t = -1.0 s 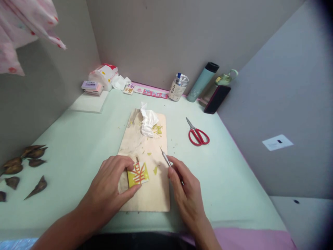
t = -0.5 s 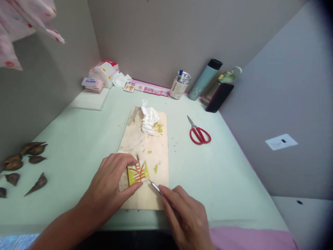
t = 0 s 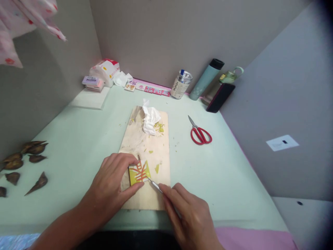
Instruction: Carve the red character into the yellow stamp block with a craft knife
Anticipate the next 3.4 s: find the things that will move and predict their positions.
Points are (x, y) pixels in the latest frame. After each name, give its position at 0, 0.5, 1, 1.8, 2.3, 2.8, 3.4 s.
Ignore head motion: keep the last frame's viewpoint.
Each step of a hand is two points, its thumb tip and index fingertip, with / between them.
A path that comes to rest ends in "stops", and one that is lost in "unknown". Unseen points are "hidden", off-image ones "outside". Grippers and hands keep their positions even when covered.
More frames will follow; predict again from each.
silver craft knife: (158, 188) (157, 184) (156, 185) (158, 184) (160, 184) (169, 175) (163, 192)
left hand: (139, 177)/(137, 165) (140, 178)/(137, 165) (139, 177)/(137, 166) (142, 178)/(136, 174) (141, 179)/(136, 174) (140, 181)/(136, 178) (139, 182)/(135, 177)
right hand: (168, 197)/(158, 187) (174, 189)/(160, 194) (175, 199)/(158, 186) (174, 198)/(162, 183) (170, 192)/(159, 186) (177, 187)/(169, 175) (173, 205)/(165, 193)

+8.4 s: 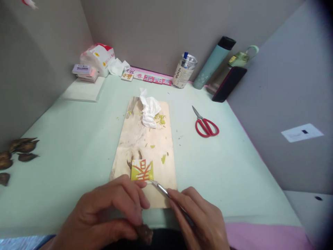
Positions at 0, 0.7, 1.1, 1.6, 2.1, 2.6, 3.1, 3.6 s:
silver craft knife: (165, 192) (166, 191) (166, 187) (161, 192) (161, 188) (163, 186) (162, 174) (163, 166)
dark brown water caltrop: (145, 234) (162, 232) (162, 227) (160, 226) (159, 225) (158, 224) (161, 217) (160, 215)
left hand: (136, 230)/(137, 226) (153, 226)/(164, 236) (150, 222)/(160, 233) (149, 217)/(158, 230) (149, 213)/(160, 226) (151, 213)/(159, 225) (155, 209)/(159, 219) (155, 208)/(161, 218)
right hand: (174, 203)/(166, 192) (177, 201)/(167, 192) (177, 195)/(167, 189) (169, 205)/(162, 190) (168, 200)/(161, 188) (175, 194)/(164, 189) (181, 182)/(163, 180) (171, 166)/(162, 170)

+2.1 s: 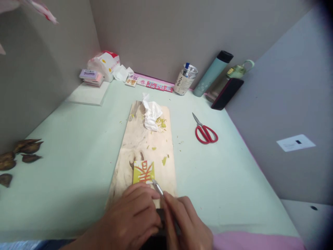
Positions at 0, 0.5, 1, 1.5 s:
silver craft knife: (161, 193) (164, 191) (163, 179) (164, 171)
dark brown water caltrop: (160, 231) (158, 230) (161, 222) (161, 221)
left hand: (150, 218)/(161, 232) (152, 219)/(159, 231) (156, 215)/(160, 225) (156, 213)/(161, 223)
right hand: (169, 206)/(162, 193) (176, 200)/(165, 195) (181, 188)/(163, 185) (172, 171)/(164, 175)

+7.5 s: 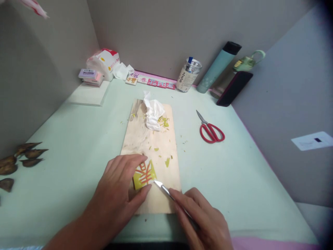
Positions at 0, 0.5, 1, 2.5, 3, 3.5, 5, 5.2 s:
yellow stamp block with red character: (144, 174) (144, 175) (144, 175) (138, 162) (130, 150) (129, 154) (150, 143) (150, 143)
silver craft knife: (168, 192) (166, 191) (165, 189) hidden hidden outside (245, 194) (204, 153)
left hand: (145, 178)/(146, 161) (146, 178)/(145, 161) (146, 177)/(145, 161) (145, 170)/(143, 151) (141, 160)/(133, 140) (132, 170)/(127, 144) unknown

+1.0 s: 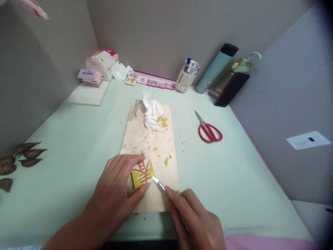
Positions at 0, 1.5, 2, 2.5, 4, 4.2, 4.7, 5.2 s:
yellow stamp block with red character: (143, 174) (138, 162) (129, 150) (128, 154) (149, 143) stops
silver craft knife: (163, 188) hidden hidden outside (240, 191) (202, 152) (176, 131) (157, 111)
left hand: (145, 177)/(144, 161) (144, 170)/(142, 150) (140, 159)/(133, 140) (132, 169)/(127, 143) unknown

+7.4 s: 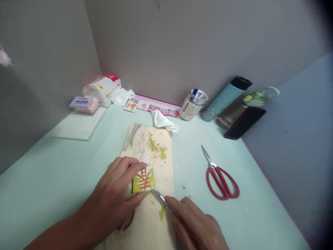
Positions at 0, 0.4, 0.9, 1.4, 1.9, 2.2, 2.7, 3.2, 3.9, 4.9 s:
silver craft knife: (166, 203) (163, 198) (162, 195) (160, 193) (160, 192) (161, 193) (160, 189) (163, 197) (162, 194) (163, 194)
right hand: (177, 217)/(161, 197) (176, 219)/(161, 195) (175, 220)/(163, 195) (168, 218)/(161, 192) (174, 216)/(161, 192) (175, 214)/(163, 193) (174, 212)/(162, 191) (176, 216)/(164, 197) (175, 216)/(161, 192) (178, 213)/(167, 194)

